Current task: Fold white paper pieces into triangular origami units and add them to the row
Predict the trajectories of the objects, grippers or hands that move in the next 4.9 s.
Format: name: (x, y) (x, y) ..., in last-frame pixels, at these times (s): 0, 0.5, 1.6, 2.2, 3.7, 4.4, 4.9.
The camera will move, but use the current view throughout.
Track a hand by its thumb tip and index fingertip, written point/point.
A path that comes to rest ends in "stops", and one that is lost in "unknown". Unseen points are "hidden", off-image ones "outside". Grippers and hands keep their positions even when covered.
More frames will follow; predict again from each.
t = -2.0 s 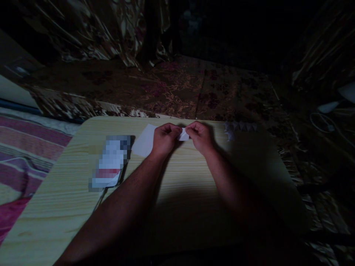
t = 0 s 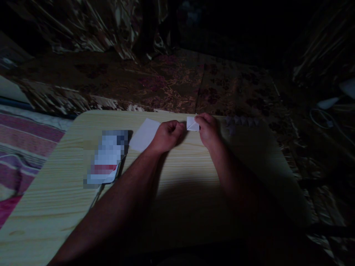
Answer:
small folded white paper: (192, 124) (188, 127) (181, 125) (179, 120) (180, 121) (178, 121) (176, 119)
left hand: (186, 124)/(181, 135) (187, 127)/(183, 133) (181, 122)/(177, 123) (183, 123)/(181, 124) (186, 126)/(185, 129) (183, 126)/(184, 128) (183, 125)/(182, 128)
right hand: (195, 118)/(195, 121) (192, 120)/(192, 122) (185, 126)/(186, 126) (186, 125)/(187, 125) (186, 121)/(187, 124) (185, 123)/(185, 129) (184, 122)/(185, 128)

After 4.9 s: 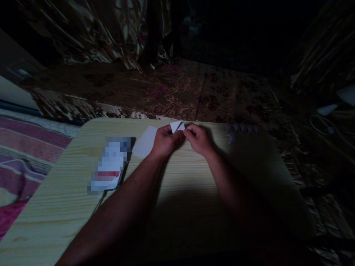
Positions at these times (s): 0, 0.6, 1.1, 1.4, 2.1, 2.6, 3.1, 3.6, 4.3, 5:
small folded white paper: (177, 127) (174, 131) (175, 131) (180, 131) (181, 129) (178, 133) (181, 135) (182, 136) (181, 130) (184, 138)
left hand: (184, 133)/(183, 136) (182, 133)/(179, 132) (182, 134)/(179, 133) (183, 132)/(183, 130) (181, 130)/(180, 127) (184, 134)/(182, 132) (179, 130)/(183, 130) (181, 131)/(181, 133) (180, 129)/(180, 131) (184, 132)/(183, 134)

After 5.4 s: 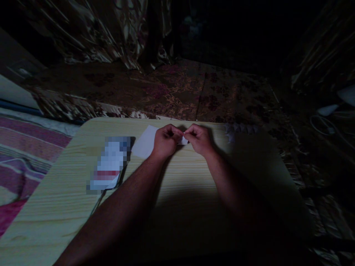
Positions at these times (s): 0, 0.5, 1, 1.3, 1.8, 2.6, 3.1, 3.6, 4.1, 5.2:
small folded white paper: (184, 139) (185, 135) (186, 131) (185, 129) (183, 129) (185, 128) (184, 129) (183, 132) stops
left hand: (182, 133)/(182, 134) (185, 131)/(182, 135) (184, 130)/(182, 135) (183, 132)/(179, 124) (180, 130)/(180, 126) (183, 133)/(183, 127) (182, 132)/(183, 129) (181, 132)/(182, 127) (183, 132)/(182, 131) (185, 134)/(183, 130)
right hand: (185, 134)/(186, 136) (187, 131)/(189, 133) (190, 128)/(191, 130) (189, 127)/(190, 127) (187, 130)/(188, 127) (186, 127)/(188, 126) (187, 128)/(189, 124) (187, 131)/(186, 129) (191, 132)/(187, 131) (186, 132)/(186, 133)

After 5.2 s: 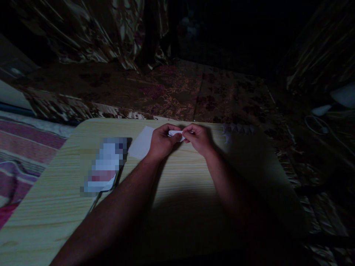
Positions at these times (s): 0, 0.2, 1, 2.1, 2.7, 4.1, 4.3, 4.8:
small folded white paper: (179, 135) (178, 135) (176, 134) (177, 130) (177, 128) (181, 130) stops
left hand: (182, 135)/(180, 131) (182, 135)/(180, 132) (179, 133)/(178, 130) (174, 128)/(172, 124) (175, 127)/(173, 125) (178, 132)/(178, 132) stops

